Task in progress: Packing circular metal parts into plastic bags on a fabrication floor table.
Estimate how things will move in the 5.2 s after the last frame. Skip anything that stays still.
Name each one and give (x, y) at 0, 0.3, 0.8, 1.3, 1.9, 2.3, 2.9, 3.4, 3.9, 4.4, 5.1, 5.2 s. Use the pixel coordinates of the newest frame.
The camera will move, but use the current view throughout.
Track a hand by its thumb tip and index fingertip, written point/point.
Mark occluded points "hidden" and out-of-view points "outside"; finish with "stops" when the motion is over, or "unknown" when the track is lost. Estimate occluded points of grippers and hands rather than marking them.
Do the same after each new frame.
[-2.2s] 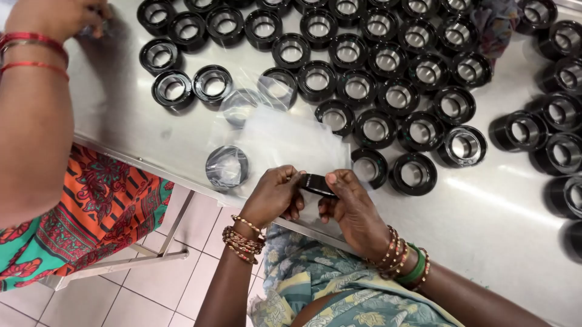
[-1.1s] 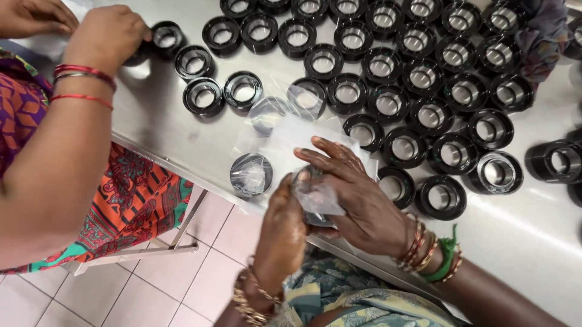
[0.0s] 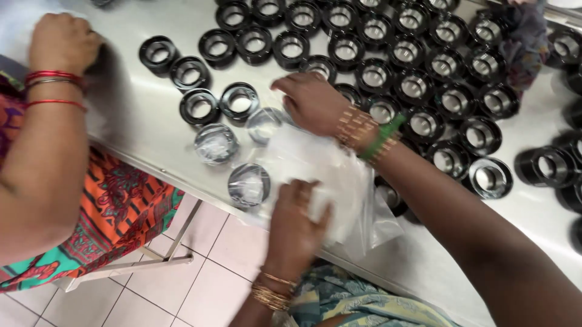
black metal ring: (266, 125) (266, 125) (259, 130) (265, 123) (364, 206) (342, 200) (347, 187) (349, 204) (295, 178) (222, 137) (218, 139) (218, 139)
black metal ring: (389, 197) (389, 197) (389, 197) (389, 197) (389, 197) (389, 197) (389, 197) (389, 197) (389, 197) (399, 191) (407, 228) (429, 219)
clear plastic bag: hidden hidden hidden hidden (333, 225) (334, 218) (350, 204) (360, 194) (295, 179) (221, 137) stops
clear plastic bag: (271, 123) (267, 113) hidden hidden (311, 113) stops
left hand: (330, 203)/(317, 181) (347, 233)/(329, 193) (341, 219)/(332, 211) (339, 214)/(331, 211) (333, 210)/(325, 222) (319, 190)/(311, 209) (334, 188)/(333, 198) (341, 209)/(319, 181) (298, 185)/(298, 164) (237, 173)/(235, 131) (339, 213)/(334, 216) (341, 213)/(332, 218)
right hand: (289, 99)/(275, 86) (277, 91)/(251, 90) (279, 144)/(259, 108) (262, 139)/(253, 98) (391, 198)/(358, 196) (353, 192)/(354, 191) (355, 179)/(363, 176) (359, 176)/(341, 163) (307, 206)/(301, 185) (407, 225)/(389, 178) (395, 260)/(406, 194) (433, 247)/(422, 195)

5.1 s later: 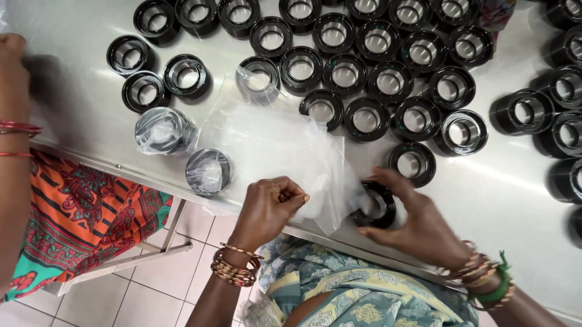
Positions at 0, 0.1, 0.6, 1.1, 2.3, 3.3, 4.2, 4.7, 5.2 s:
black metal ring: (374, 204) (388, 194) (299, 181) hidden (163, 136) stops
black metal ring: (411, 164) (411, 164) (411, 164) (411, 164) (412, 171) (385, 180) (326, 186) (295, 188) (224, 107)
clear plastic bag: hidden hidden (299, 199) (314, 191) (163, 136) stops
clear plastic bag: hidden hidden hidden hidden hidden (306, 185) (333, 201) (295, 188) (224, 107)
left hand: (305, 197)/(302, 200) (307, 196)/(299, 202) (284, 171)/(286, 191) (264, 209)/(288, 210) (295, 197)/(282, 161) (310, 192)/(307, 198) (314, 218)/(320, 232) (293, 182)/(305, 175) (236, 132)/(230, 100)
right hand: (364, 237)/(373, 169) (393, 222)/(384, 169) (316, 174)/(323, 176) (294, 193)/(281, 178) (400, 203)/(388, 158) (418, 177)/(371, 168) (318, 198)/(309, 178) (293, 222)/(277, 195) (374, 157)/(373, 114)

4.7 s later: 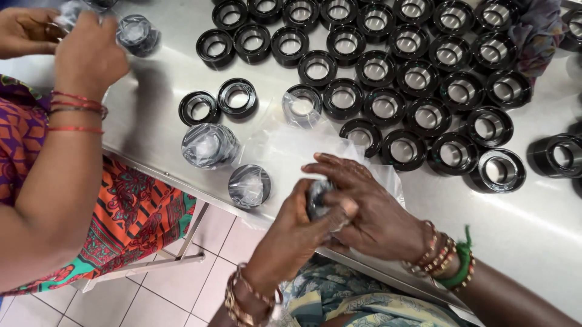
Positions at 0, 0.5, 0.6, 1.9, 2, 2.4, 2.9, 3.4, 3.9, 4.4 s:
black metal ring: (323, 200) (260, 119) (263, 123) (263, 123) (263, 123) (263, 123) (263, 123) hidden hidden hidden
black metal ring: (403, 150) (398, 145) (402, 151) (322, 185) (313, 189) (341, 199) (272, 137) (256, 121) stops
black metal ring: (360, 138) (360, 138) (360, 138) (360, 138) (360, 138) (360, 138) (360, 138) (358, 140) (403, 161) (369, 195)
clear plastic bag: (323, 200) (260, 119) (263, 123) (263, 123) (263, 123) (263, 123) (263, 123) hidden hidden hidden
clear plastic bag: hidden hidden hidden (338, 194) (331, 192) (348, 184) (273, 137) (256, 121) stops
clear plastic bag: hidden hidden hidden hidden hidden hidden hidden hidden (344, 206) (348, 222)
left hand: (323, 193)/(332, 188) (267, 143)/(266, 113) (308, 176)/(299, 141) (318, 185)/(315, 206) (307, 187)/(311, 205) (351, 201)/(335, 168) (275, 149)/(279, 126) (318, 186)/(302, 166) (348, 211)/(335, 217) (339, 195)/(334, 207)
right hand: (318, 232)/(305, 204) (398, 179)/(400, 137) (393, 177)/(390, 135) (365, 177)/(371, 176) (373, 182)/(378, 175) (346, 180)/(334, 167) (359, 172)/(353, 133) (362, 169)/(346, 125) (402, 182)/(408, 141) (387, 191)/(354, 183)

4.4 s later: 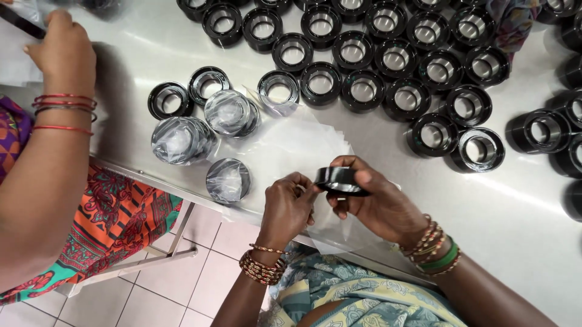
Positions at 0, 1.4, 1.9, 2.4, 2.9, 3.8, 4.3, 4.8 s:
black metal ring: (344, 181) (269, 146) (218, 119) (227, 111) stops
black metal ring: (278, 92) (278, 92) (277, 101) (376, 98) (355, 183) (323, 181) (331, 201) (287, 96)
clear plastic bag: (326, 209) (267, 146) (217, 118) (227, 113) stops
clear plastic bag: hidden hidden hidden hidden (324, 201) (349, 188) (334, 188) (288, 95)
left hand: (320, 183)/(315, 195) (280, 153)/(259, 127) (256, 151)/(248, 106) (319, 205)/(317, 212) (318, 185)/(316, 196) (302, 177)/(311, 190) (316, 191)/(317, 166) (280, 119)/(285, 95)
right hand: (363, 175)/(333, 170) (305, 172)/(288, 141) (294, 120)/(254, 92) (414, 89)/(373, 84) (383, 174)/(347, 164) (335, 197)/(348, 131) (323, 189)/(317, 163) (416, 143)/(413, 119)

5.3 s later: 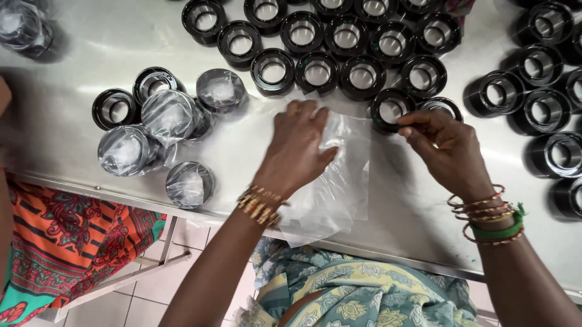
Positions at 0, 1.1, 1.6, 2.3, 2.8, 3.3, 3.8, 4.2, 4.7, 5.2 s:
black metal ring: (392, 109) (381, 145) (343, 178) (317, 183) (300, 186) (220, 89) (228, 91) (219, 80) stops
black metal ring: (273, 71) (273, 71) (273, 71) (273, 71) (273, 71) (273, 71) (268, 83) (257, 71) (386, 88) (351, 145)
clear plastic bag: hidden (323, 186) (313, 207) (339, 199) (302, 185) (220, 90) (228, 91) (219, 80) stops
left hand: (337, 145)/(321, 106) (313, 214)/(323, 196) (313, 176)/(308, 195) (320, 209)/(323, 228) (285, 154)/(305, 150) (239, 114)/(230, 71) (246, 118)/(225, 67) (314, 198)/(295, 160) (310, 171)/(305, 177) (311, 169)/(310, 167)
right hand: (404, 133)/(402, 125) (374, 173)/(371, 120) (362, 166)/(334, 171) (317, 215)/(303, 186) (305, 192)/(293, 180) (363, 130)/(358, 104) (281, 100)/(269, 63) (270, 97)/(245, 46) (442, 65)/(389, 74) (371, 142)/(348, 134)

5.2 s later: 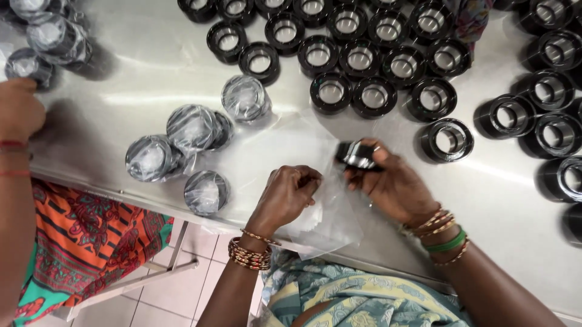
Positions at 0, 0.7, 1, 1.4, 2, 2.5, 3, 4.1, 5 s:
black metal ring: (359, 157) (498, 129) (487, 134) (429, 182) (358, 176) (213, 152) (196, 163) (450, 118) hidden
clear plastic bag: (329, 195) (349, 180) (345, 166) (346, 170) (334, 193) (335, 171) (373, 167) (393, 160) (465, 152)
left hand: (320, 181)/(320, 180) (300, 153)/(297, 154) (347, 223)/(348, 193) (363, 193)/(353, 198) (338, 163)/(334, 176) (285, 144)/(281, 143) (200, 182)/(168, 176) (393, 136)/(371, 155) (440, 161)/(450, 180)
right hand: (378, 156)/(356, 149) (519, 136)/(490, 131) (505, 142)/(479, 132) (447, 189)/(425, 172) (359, 176)/(366, 170) (354, 166)/(365, 159) (204, 164)/(220, 136) (503, 105)/(465, 104) (447, 196)/(427, 116)

